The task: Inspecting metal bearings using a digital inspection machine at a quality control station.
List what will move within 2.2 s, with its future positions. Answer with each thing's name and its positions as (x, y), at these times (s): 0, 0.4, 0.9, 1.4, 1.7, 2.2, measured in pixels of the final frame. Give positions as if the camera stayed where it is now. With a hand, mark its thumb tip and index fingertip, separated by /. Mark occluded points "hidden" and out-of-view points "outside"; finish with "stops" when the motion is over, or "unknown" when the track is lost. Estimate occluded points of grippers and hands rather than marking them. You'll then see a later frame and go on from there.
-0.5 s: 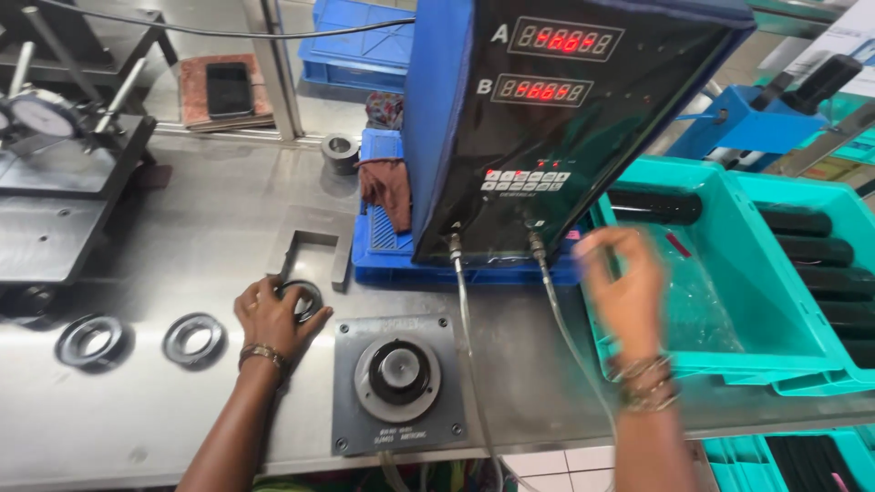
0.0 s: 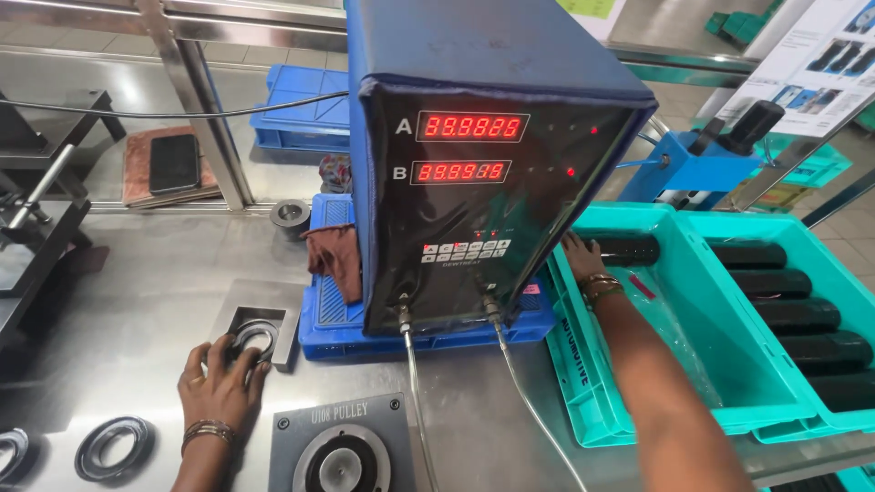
black metal bearing ring: (254, 340) (161, 400) (82, 426) stops
black metal bearing ring: (342, 467) (342, 467) (345, 469) (300, 406) (248, 396) (254, 355)
small stack of black bearing rings: hidden hidden (642, 300) (404, 447) (336, 463) (389, 449)
left hand: (267, 369)/(258, 353) (173, 433)/(140, 426) outside/(364, 417) (345, 430)/(301, 399) (286, 402)/(256, 392) (277, 373)/(261, 364)
right hand: (553, 260)/(553, 237) (579, 273)/(583, 260) (638, 291)/(645, 273) (383, 476)/(390, 431) outside (362, 483)/(369, 445)

